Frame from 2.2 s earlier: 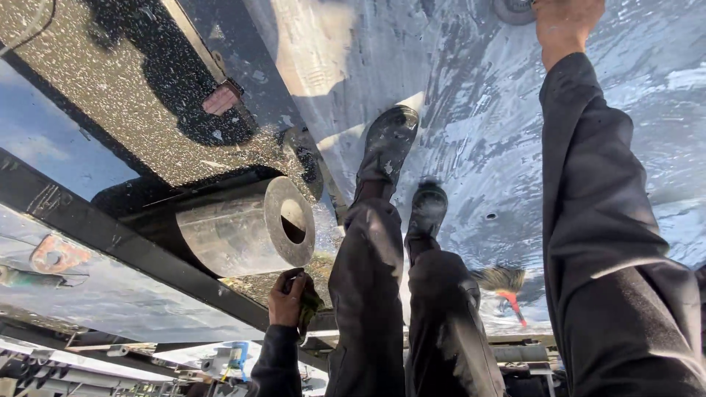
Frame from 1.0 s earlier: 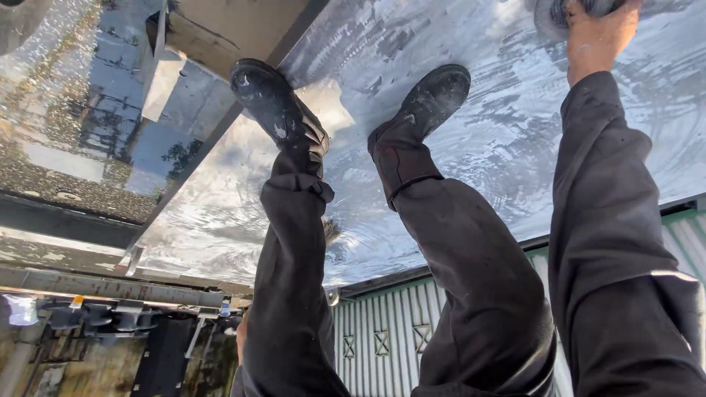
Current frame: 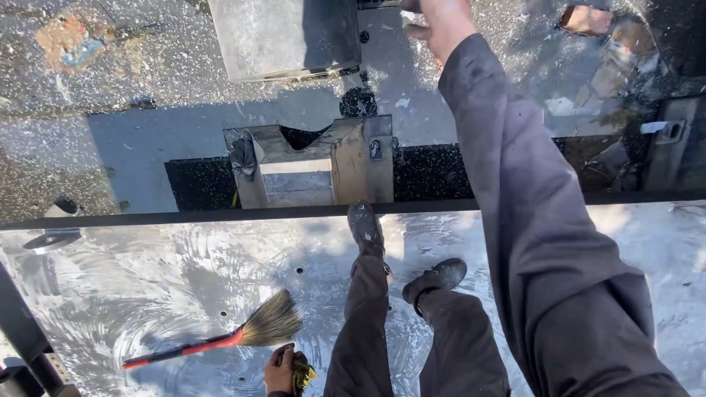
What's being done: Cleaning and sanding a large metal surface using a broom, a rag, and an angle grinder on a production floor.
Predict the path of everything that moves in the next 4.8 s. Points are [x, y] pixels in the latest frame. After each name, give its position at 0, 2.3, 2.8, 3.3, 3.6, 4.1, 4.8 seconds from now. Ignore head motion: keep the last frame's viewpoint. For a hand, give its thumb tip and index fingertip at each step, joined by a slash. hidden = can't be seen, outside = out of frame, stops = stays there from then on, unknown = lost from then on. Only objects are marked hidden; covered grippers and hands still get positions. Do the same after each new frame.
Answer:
red-handled grass broom: [215, 343] hidden [79, 369] [237, 385] outside outside outside
dark yellow-green rag: [301, 373] outside outside outside outside outside outside
left hand: [288, 347]/[291, 345] outside outside outside outside outside outside

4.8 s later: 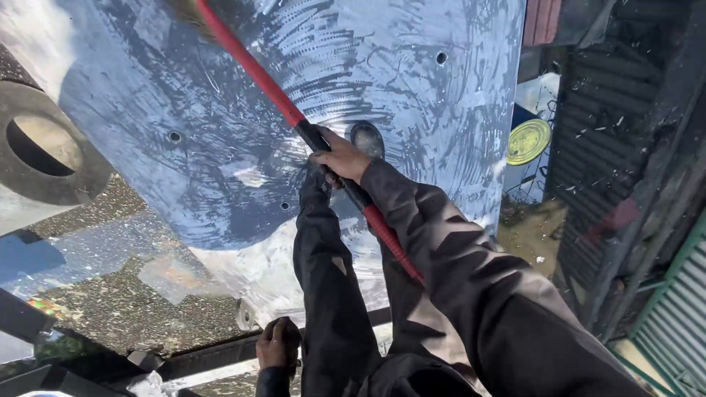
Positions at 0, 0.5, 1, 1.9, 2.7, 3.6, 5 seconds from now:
red-handled grass broom: [289, 110] [370, 61] [266, 179] [272, 335] [184, 313] [97, 286] outside
dark yellow-green rag: [289, 340] [379, 362] [384, 364] [365, 366] [357, 366] [338, 371] [118, 350]
left hand: [284, 327]/[285, 319] [361, 346]/[366, 345] [365, 355]/[371, 350] [349, 359]/[355, 352] [344, 361]/[351, 353] [319, 364]/[329, 357] [104, 337]/[119, 331]
right hand: [322, 163]/[322, 128] [372, 111]/[381, 85] [302, 225]/[298, 195] [279, 344]/[273, 322] [196, 324]/[185, 303] [104, 304]/[86, 273] outside

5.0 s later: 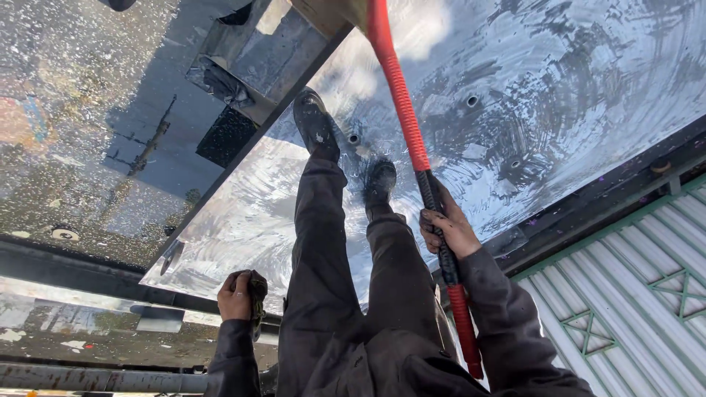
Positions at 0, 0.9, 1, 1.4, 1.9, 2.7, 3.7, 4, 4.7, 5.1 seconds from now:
red-handled grass broom: [414, 141] [499, 129] [537, 172] [473, 49] [573, 136] outside [622, 104] outside [621, 131] outside
dark yellow-green rag: [257, 296] [221, 276] [223, 274] [254, 255] [373, 159] [434, 83] [618, 6] outside [691, 54] outside
left hand: [247, 276]/[250, 274] [209, 249]/[216, 246] [211, 246]/[216, 245] [246, 223]/[243, 225] [377, 121]/[367, 121] [451, 31]/[432, 40] outside outside outside/[669, 27] outside
right hand: [425, 217]/[431, 179] [483, 193]/[493, 169] [510, 215]/[511, 208] [447, 90]/[456, 86] [550, 197]/[547, 190] [509, 22]/[505, 22] [594, 114]/[594, 126] outside/[697, 6] [610, 138]/[600, 145] outside

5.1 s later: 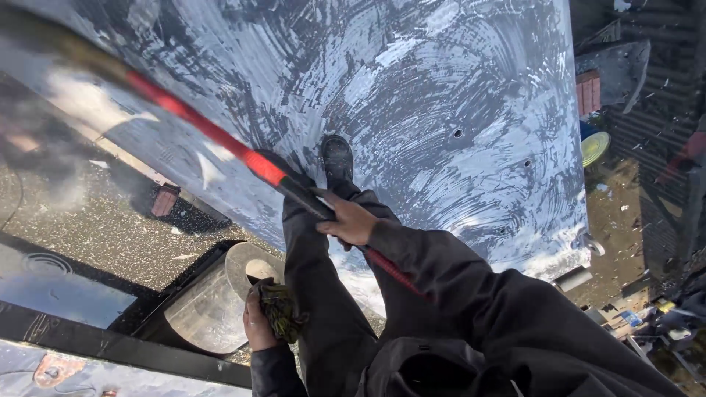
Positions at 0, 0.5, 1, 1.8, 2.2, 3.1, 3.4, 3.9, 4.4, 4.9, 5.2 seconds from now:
red-handled grass broom: [221, 138] outside [64, 166] [23, 127] outside outside outside outside outside outside outside
dark yellow-green rag: [280, 311] [243, 288] [193, 294] [221, 270] [199, 269] [172, 291] [183, 281] [179, 269] [122, 259] outside outside
left hand: [253, 290]/[268, 278] [212, 268]/[231, 258] [158, 276]/[181, 261] [183, 268]/[199, 242] [170, 273]/[181, 251] [157, 288]/[165, 272] [163, 274]/[176, 261] [156, 268]/[172, 258] [92, 254]/[116, 245] outside outside
right hand: [320, 226]/[316, 186] [463, 53]/[475, 44] [159, 208]/[157, 177] [130, 133]/[111, 100] outside outside outside outside outside outside outside

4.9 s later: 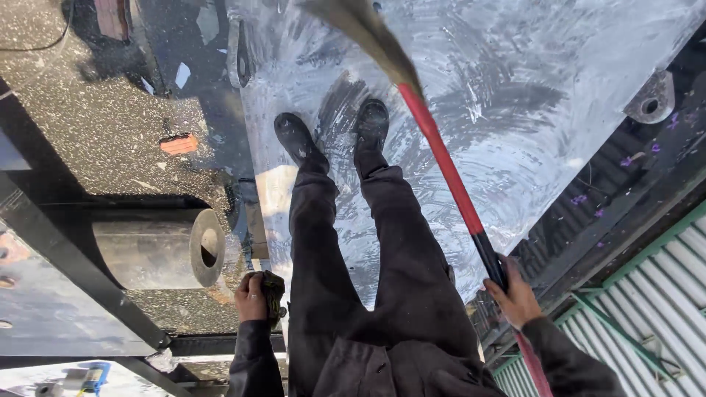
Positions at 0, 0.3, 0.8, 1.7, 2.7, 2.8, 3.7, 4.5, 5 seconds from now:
red-handled grass broom: [455, 187] [494, 241] [207, 44] [301, 65] [435, 115] [520, 120] [545, 268] [566, 219] [691, 52]
dark yellow-green rag: [272, 296] [254, 266] [192, 236] [191, 204] [189, 194] [201, 194] [378, 158] [450, 99] [491, 6]
left hand: [254, 274]/[261, 272] [240, 240]/[245, 239] [180, 206]/[188, 207] [190, 165]/[196, 169] [185, 154]/[191, 159] [197, 156]/[202, 159] [394, 115]/[381, 122] [480, 56]/[460, 63] outside
right hand: [482, 278]/[495, 254] [473, 264]/[475, 262] [258, 158]/[268, 119] [297, 165]/[315, 141] [452, 191]/[454, 165] [522, 184]/[525, 166] [519, 274]/[519, 276] [547, 261]/[542, 248] [640, 130]/[629, 112]

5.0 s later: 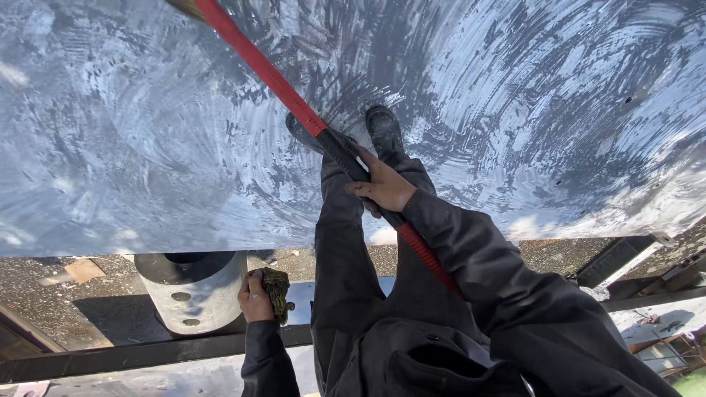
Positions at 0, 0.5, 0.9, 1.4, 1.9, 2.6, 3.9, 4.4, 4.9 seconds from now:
red-handled grass broom: [300, 110] [500, 106] outside outside outside outside [14, 132] hidden hidden
dark yellow-green rag: [276, 293] [282, 287] [256, 278] [294, 275] [298, 214] [337, 216] [229, 217] [182, 154] [71, 148]
left hand: [255, 274]/[263, 270] [261, 267]/[270, 264] [233, 259]/[241, 254] [268, 253]/[280, 253] [265, 193]/[278, 192] [302, 210]/[315, 203] [203, 214]/[219, 204] [156, 160]/[183, 152] [45, 154]/[78, 144]
right hand: [356, 192]/[354, 146] [466, 160]/[478, 151] [346, 93]/[351, 15] outside outside outside outside/[6, 65] unknown

